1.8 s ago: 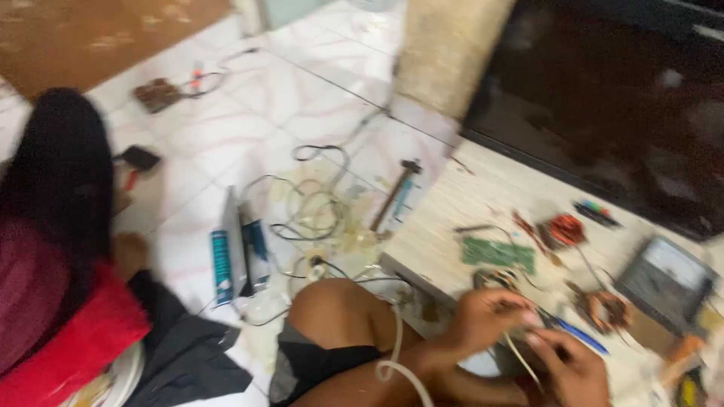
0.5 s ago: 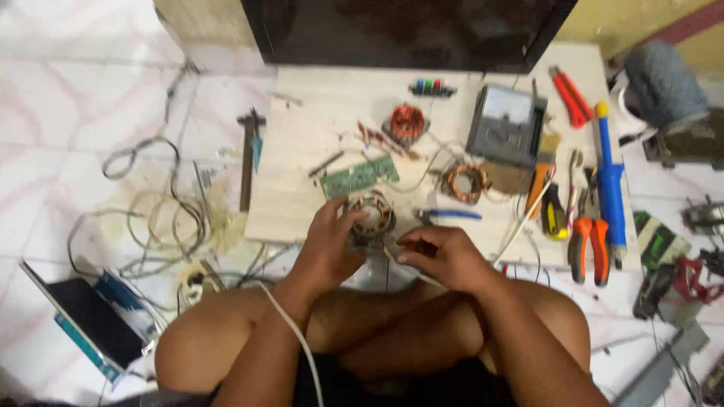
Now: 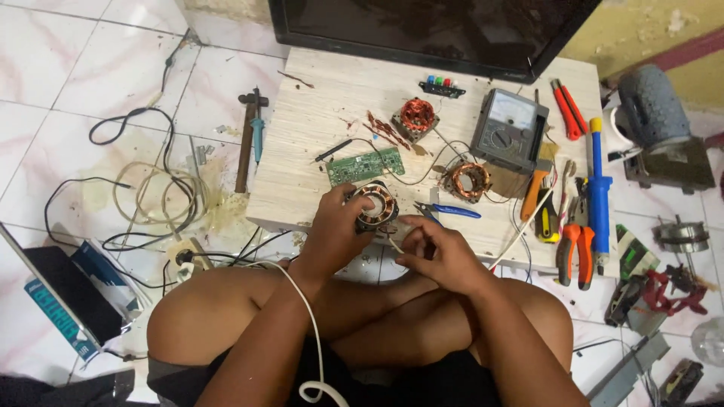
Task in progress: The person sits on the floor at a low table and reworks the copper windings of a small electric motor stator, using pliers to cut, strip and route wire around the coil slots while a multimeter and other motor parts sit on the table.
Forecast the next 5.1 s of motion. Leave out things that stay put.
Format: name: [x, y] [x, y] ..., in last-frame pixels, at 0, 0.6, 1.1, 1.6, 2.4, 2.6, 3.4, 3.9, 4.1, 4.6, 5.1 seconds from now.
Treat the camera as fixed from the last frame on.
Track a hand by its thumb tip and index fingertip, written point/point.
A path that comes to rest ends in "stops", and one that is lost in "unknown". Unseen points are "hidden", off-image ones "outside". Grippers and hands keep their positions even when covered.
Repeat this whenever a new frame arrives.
short white cable: [496, 262] [512, 250] [511, 238] [480, 226] [366, 277] [356, 310] [366, 315] [372, 310] [371, 309] [373, 312] [378, 317]
blue-handled cutting pliers: [441, 211] [441, 211] [441, 211] [441, 211] [441, 211] [427, 215] [433, 215] [429, 222] [427, 221] [424, 225] [433, 224]
left hand: [371, 229]/[372, 208] [372, 228]/[365, 200] [401, 238]/[394, 194] [409, 250]/[420, 245] [342, 190]/[350, 168] [332, 191]/[344, 162] [380, 206]/[381, 199] [387, 209]/[393, 205] [390, 210]/[396, 205] [392, 209]/[400, 205] [382, 207]/[397, 209]
right hand: [401, 263]/[402, 224] [424, 238]/[428, 221] [445, 243]/[439, 226] [529, 206]/[518, 201] [392, 254]/[377, 245] [420, 229]/[427, 217] [443, 202]/[434, 219] [417, 227]/[424, 233] [416, 226]/[423, 233] [413, 225]/[425, 244] [423, 224]/[435, 246]

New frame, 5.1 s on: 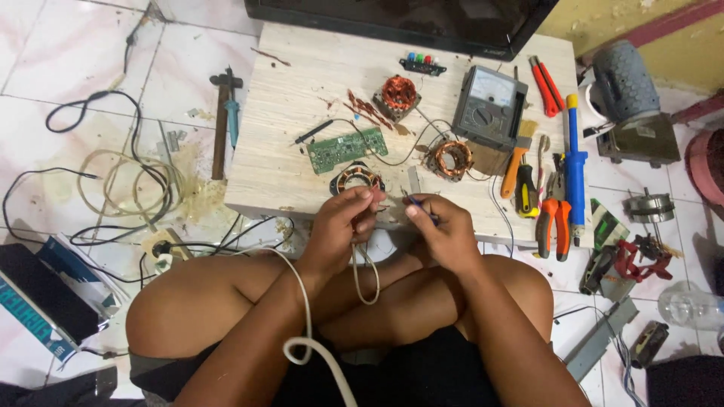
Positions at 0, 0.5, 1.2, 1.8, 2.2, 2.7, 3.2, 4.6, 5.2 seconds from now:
short white cable: [368, 302] [366, 305] [370, 315] [366, 325] [368, 321] [367, 299] hidden [363, 260] [364, 273]
blue-handled cutting pliers: [420, 207] [411, 214] [421, 212] [436, 206] [446, 209] [435, 213] [444, 180] [400, 191] [401, 195]
left hand: [369, 191]/[383, 193] [385, 205]/[378, 191] [381, 212]/[381, 210] [398, 232]/[401, 228] [410, 242]/[408, 232] [403, 240]/[403, 234] [378, 197]/[382, 192] [373, 177]/[373, 173] [376, 181]/[377, 175]
right hand: [410, 207]/[422, 228] [400, 220]/[412, 232] [401, 221]/[412, 218] [415, 226]/[415, 222] [424, 228]/[424, 227] [414, 231]/[416, 223] [410, 197]/[431, 198] [393, 194]/[397, 202] [393, 195]/[400, 209]

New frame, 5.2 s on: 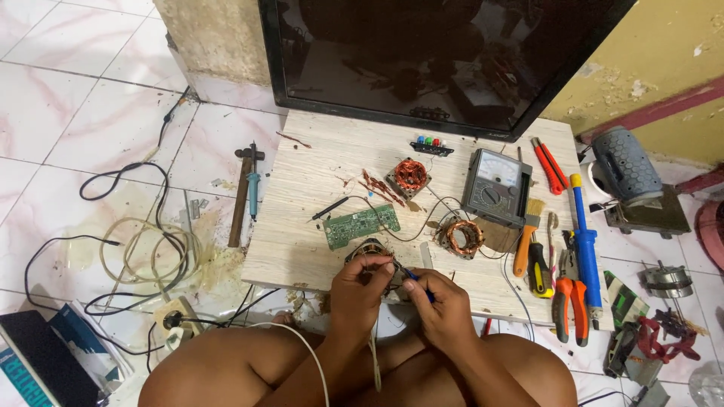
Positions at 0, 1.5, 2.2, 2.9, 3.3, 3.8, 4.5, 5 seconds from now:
short white cable: [377, 373] [375, 383] [373, 387] [371, 388] [371, 391] [374, 393] [375, 377] [388, 395]
blue-handled cutting pliers: [415, 282] [416, 283] [414, 281] [412, 280] [414, 281] [418, 287] [422, 280] [495, 270]
left hand: [390, 270]/[392, 263] [389, 268]/[390, 263] [391, 271]/[392, 264] [390, 269]/[392, 263] [392, 274]/[390, 267] [393, 275]/[393, 271] [410, 272]/[389, 274] [393, 273]/[396, 273]
right hand: [408, 287]/[414, 300] [406, 286]/[409, 284] [408, 288]/[413, 292] [410, 286]/[417, 297] [407, 289]/[412, 292] [406, 295]/[409, 284] [411, 282]/[418, 298] [484, 270]/[474, 276]

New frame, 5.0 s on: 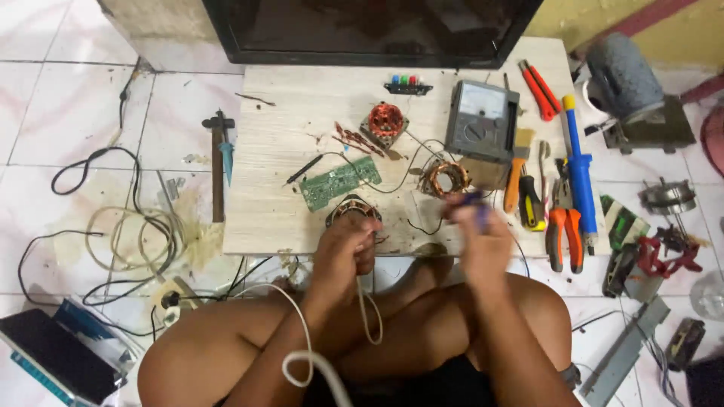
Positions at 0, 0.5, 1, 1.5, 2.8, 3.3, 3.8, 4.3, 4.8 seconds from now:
blue-handled cutting pliers: [473, 208] [425, 229] [427, 229] [425, 217] [399, 229] [415, 215] [431, 230] [425, 229] [432, 216]
left hand: [369, 225]/[374, 225] [368, 227]/[374, 232] [392, 236]/[389, 234] [395, 244]/[392, 237] [382, 226]/[380, 216] [381, 227]/[381, 219] [388, 244]/[406, 247] [393, 243]/[400, 241] [397, 244]/[401, 235]
right hand: [461, 210]/[452, 217] [396, 242]/[402, 219] [408, 233]/[406, 232] [409, 231]/[408, 238] [399, 239]/[412, 264] [420, 220]/[421, 249] [405, 240]/[405, 221] [411, 235]/[411, 229] [414, 230]/[414, 233]

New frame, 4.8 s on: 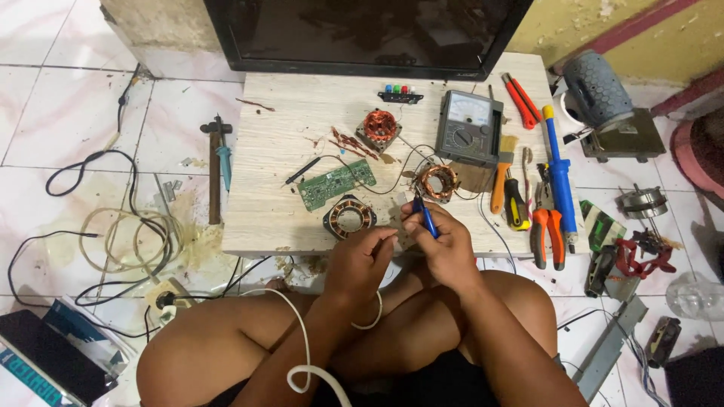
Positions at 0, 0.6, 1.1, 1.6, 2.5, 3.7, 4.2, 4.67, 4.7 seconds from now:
short white cable: [366, 327] [372, 334] [368, 337] [368, 337] [385, 319] [390, 307] [402, 268] [351, 349] [353, 349]
blue-handled cutting pliers: [424, 215] [421, 217] [406, 233] [406, 236] [410, 224] [403, 239] [411, 226] [426, 225] [426, 226]
left hand: [392, 241]/[396, 233] [380, 233]/[375, 226] [377, 226]/[375, 215] [382, 231]/[381, 220] [344, 213]/[350, 204] [347, 214]/[353, 208] [348, 211]/[350, 210] [280, 203]/[283, 200] [276, 204]/[278, 201]
right hand: [407, 228]/[407, 232] [413, 225]/[405, 228] [397, 239]/[399, 250] [399, 234]/[413, 260] [393, 242]/[389, 225] [380, 254]/[385, 245] [386, 246]/[390, 239] [426, 236]/[428, 228] [426, 237]/[428, 229]

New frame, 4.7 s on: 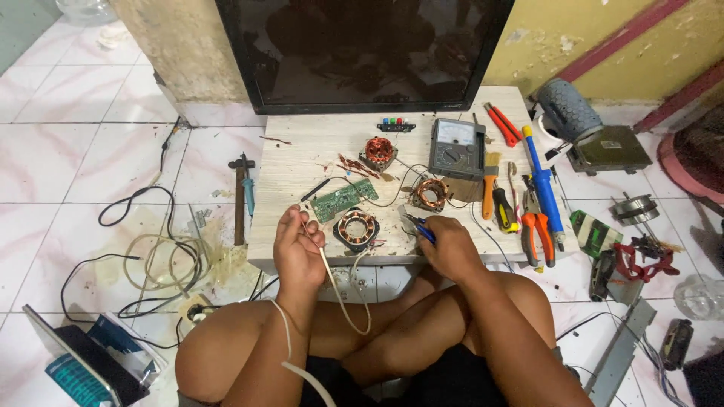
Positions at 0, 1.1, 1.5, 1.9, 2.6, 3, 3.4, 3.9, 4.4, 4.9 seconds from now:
black motor stator with copper windings: [356, 230] [356, 230] [354, 229] [363, 240] [370, 232] [376, 235] stops
short white cable: [358, 330] [367, 344] [376, 305] stops
blue-handled cutting pliers: [421, 228] [426, 223] [405, 226] [400, 223] [399, 243] [400, 256] [399, 257] [393, 243] [391, 244] [390, 252]
left hand: [291, 210]/[293, 209] [318, 231]/[308, 224] [369, 233]/[338, 197] [376, 232]/[346, 192] [381, 238]/[355, 198] [383, 240]/[367, 200] [381, 237]/[366, 198] [380, 239]/[368, 199] [378, 239]/[374, 203] [375, 239]/[367, 200]
right hand: [422, 238]/[424, 231] [410, 235]/[429, 223] [407, 228]/[395, 223] [405, 224]/[402, 222] [408, 238]/[405, 240] [396, 245]/[391, 253] [394, 249]/[389, 256] [394, 242]/[393, 261] [392, 242]/[396, 258] [386, 240]/[381, 255]

